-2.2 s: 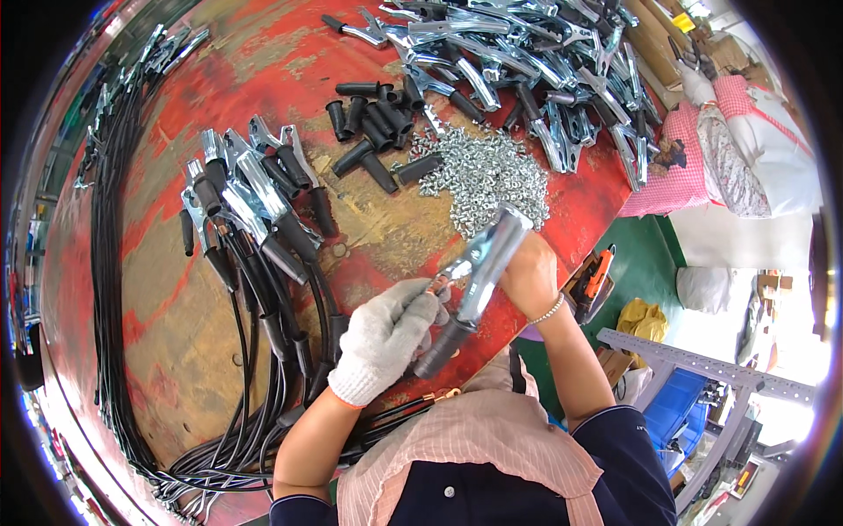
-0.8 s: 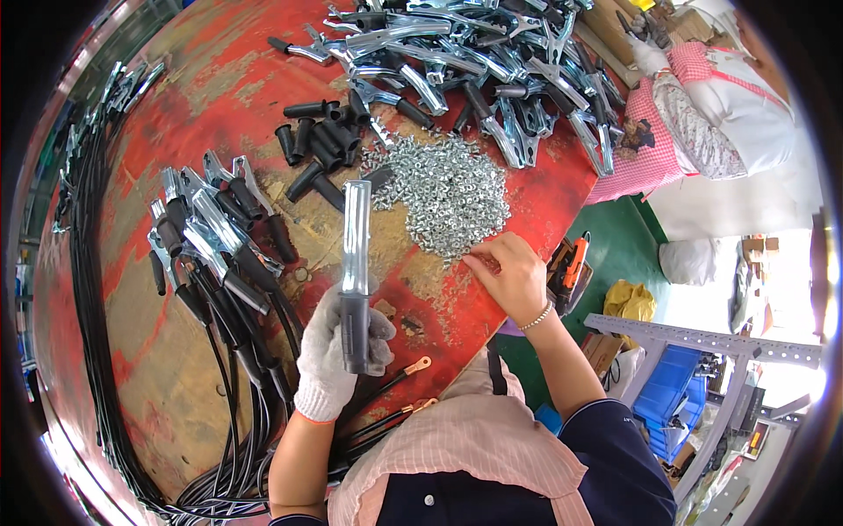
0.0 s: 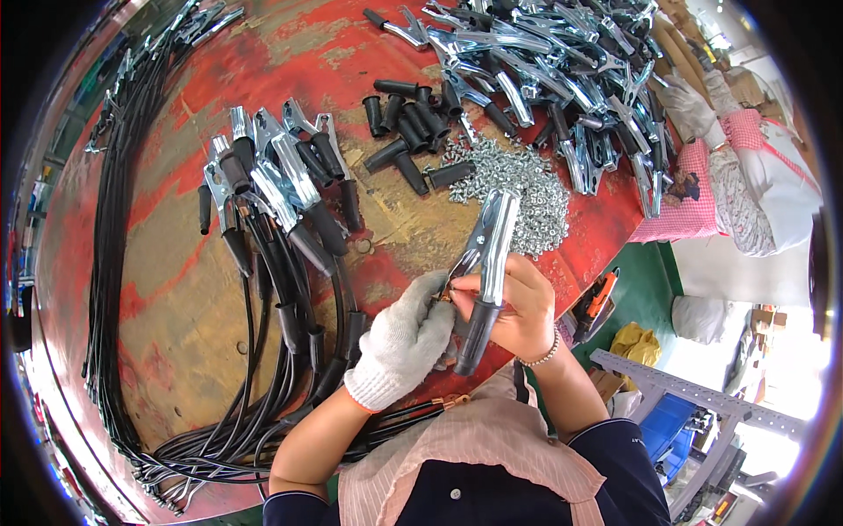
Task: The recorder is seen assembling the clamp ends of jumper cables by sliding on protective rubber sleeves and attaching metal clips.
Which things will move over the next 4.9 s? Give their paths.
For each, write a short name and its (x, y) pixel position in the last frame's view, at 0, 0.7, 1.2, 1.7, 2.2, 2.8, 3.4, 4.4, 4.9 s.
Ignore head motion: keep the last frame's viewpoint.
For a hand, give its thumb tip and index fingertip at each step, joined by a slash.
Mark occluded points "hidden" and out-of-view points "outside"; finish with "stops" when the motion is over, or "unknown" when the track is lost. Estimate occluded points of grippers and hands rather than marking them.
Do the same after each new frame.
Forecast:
silver clamp with black handle sleeve: (490, 274) (495, 276) (489, 278) (459, 270) (372, 240) (316, 161) stops
silver clamp with black handle sleeve: hidden hidden hidden hidden hidden (599, 154) (630, 250) (521, 294) (547, 295)
black cable with copper lug: (440, 299) (444, 299) (439, 299) (423, 292) (323, 272) (272, 247) stops
black cable with copper lug: hidden hidden hidden hidden (410, 360) (410, 360) (412, 354) (372, 378) (413, 268)
left hand: (443, 308)/(443, 277) (445, 308)/(444, 281) (437, 312)/(442, 282) (414, 300)/(423, 280) (331, 284)/(322, 241) (256, 263)/(220, 225) (399, 370)/(387, 361) (375, 394)/(369, 378) (406, 289)/(401, 272)
right hand: (459, 297)/(459, 282) (456, 302)/(462, 284) (466, 320)/(459, 295) (460, 323)/(476, 308) (494, 295)/(500, 283) (575, 187)/(592, 182) (649, 281)/(627, 245) (567, 319)/(535, 280) (560, 324)/(561, 279)

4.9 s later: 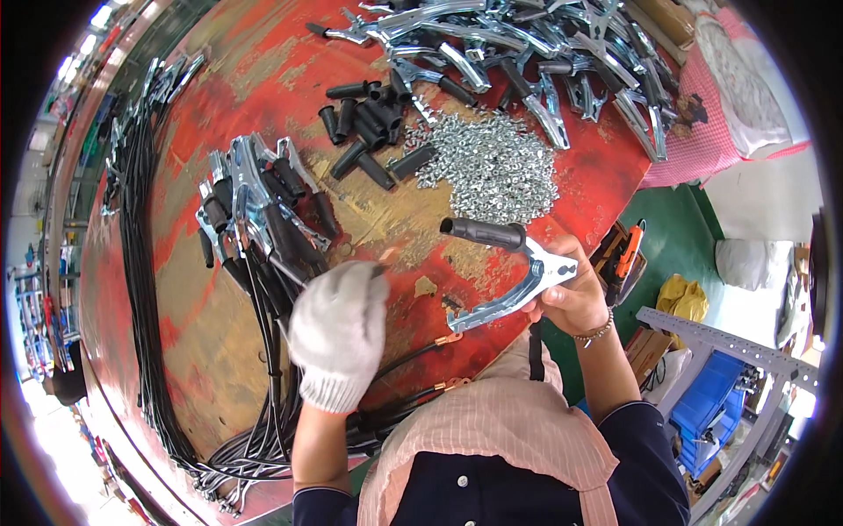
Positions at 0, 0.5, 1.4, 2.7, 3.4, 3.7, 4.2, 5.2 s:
silver clamp with black handle sleeve: (527, 270) (616, 234) (531, 306) (433, 230) (529, 284) (533, 299) (378, 204) (502, 236)
black cable with copper lug: (379, 266) (441, 271) (461, 296) (401, 246) (461, 279) (452, 290) (395, 234) (450, 270)
left hand: (378, 286)/(371, 270) (434, 281)/(439, 272) (464, 309)/(458, 296) (407, 259)/(416, 249) (453, 293)/(460, 280) (454, 301)/(456, 264) (395, 245)/(411, 229) (439, 282)/(444, 253)
right hand: (551, 299)/(547, 249) (651, 252)/(638, 211) (547, 289)/(556, 249) (511, 250)/(509, 233) (484, 273)/(478, 255) (504, 274)/(481, 275) (516, 250)/(523, 245) (459, 264)/(457, 250)

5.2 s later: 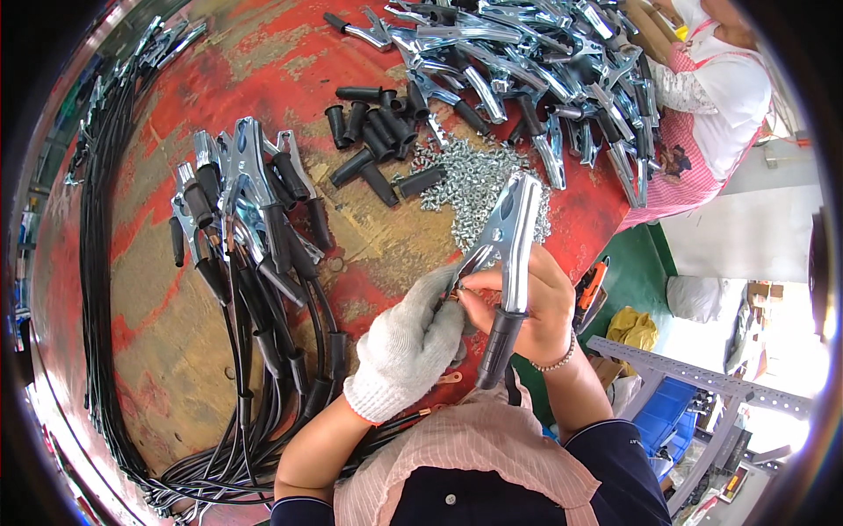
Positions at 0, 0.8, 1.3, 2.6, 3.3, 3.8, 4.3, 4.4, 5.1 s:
silver clamp with black handle sleeve: (514, 270) (513, 272) (512, 271) (500, 273) (190, 231) (189, 240) stops
silver clamp with black handle sleeve: (541, 142) (541, 142) (541, 142) (541, 142) (547, 147) (590, 155) (563, 286) (553, 292) (534, 339)
black cable with copper lug: (449, 297) (448, 298) (447, 298) (439, 300) (232, 276) (244, 263) stops
black cable with copper lug: (443, 380) (443, 380) (443, 380) (443, 380) (443, 380) (434, 380) (389, 322) (401, 309) (459, 330)
left hand: (443, 310)/(447, 279) (441, 309)/(449, 280) (441, 311)/(448, 279) (437, 308)/(446, 277) (218, 296)/(191, 287) (407, 397)/(408, 382) (383, 336)/(385, 330) (394, 321)/(400, 315) (455, 342)/(454, 328)
right hand: (468, 293)/(474, 281) (470, 294)/(474, 283) (468, 292)/(471, 281) (464, 323)/(465, 294) (535, 162)/(546, 143) (610, 176)/(596, 163) (590, 282)/(562, 255) (582, 282)/(550, 254) (549, 343)/(538, 284)

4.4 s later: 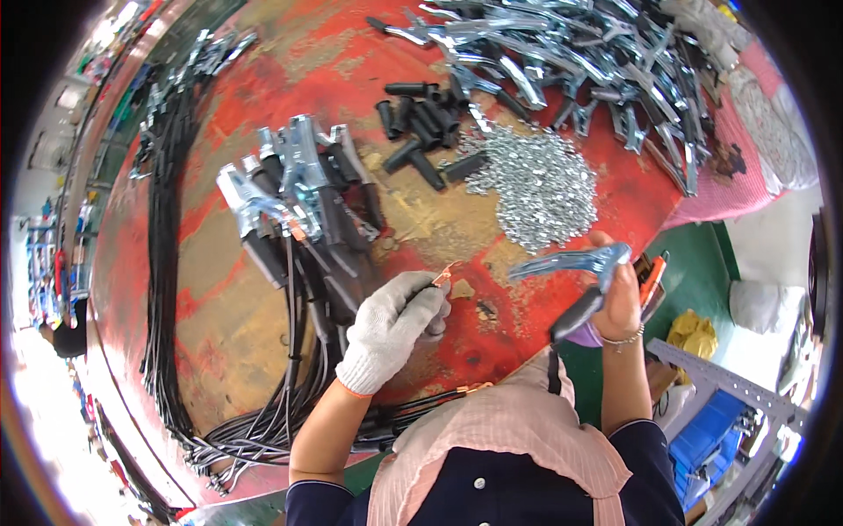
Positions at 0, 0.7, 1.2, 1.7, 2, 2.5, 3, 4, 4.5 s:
silver clamp with black handle sleeve: (593, 276) (560, 315) (558, 316) (525, 283) (550, 300) (559, 316) (571, 315) (532, 268) (535, 266)
black cable with copper lug: (437, 281) (493, 306) (503, 302) (493, 278) (501, 289) (503, 298) (514, 300) (482, 282) (480, 278)
left hand: (435, 295)/(443, 292) (494, 320)/(495, 308) (495, 316)/(498, 301) (481, 296)/(491, 290) (493, 303)/(497, 293) (497, 312)/(501, 302) (497, 317)/(503, 279) (477, 297)/(487, 276) (477, 298)/(484, 273)
right hand: (622, 267)/(593, 239) (576, 323)/(572, 265) (574, 330)/(574, 273) (537, 255)/(533, 241) (525, 250)/(530, 246) (512, 286)/(507, 289) (540, 309)/(518, 306) (514, 293)/(516, 280) (493, 287)/(499, 271)

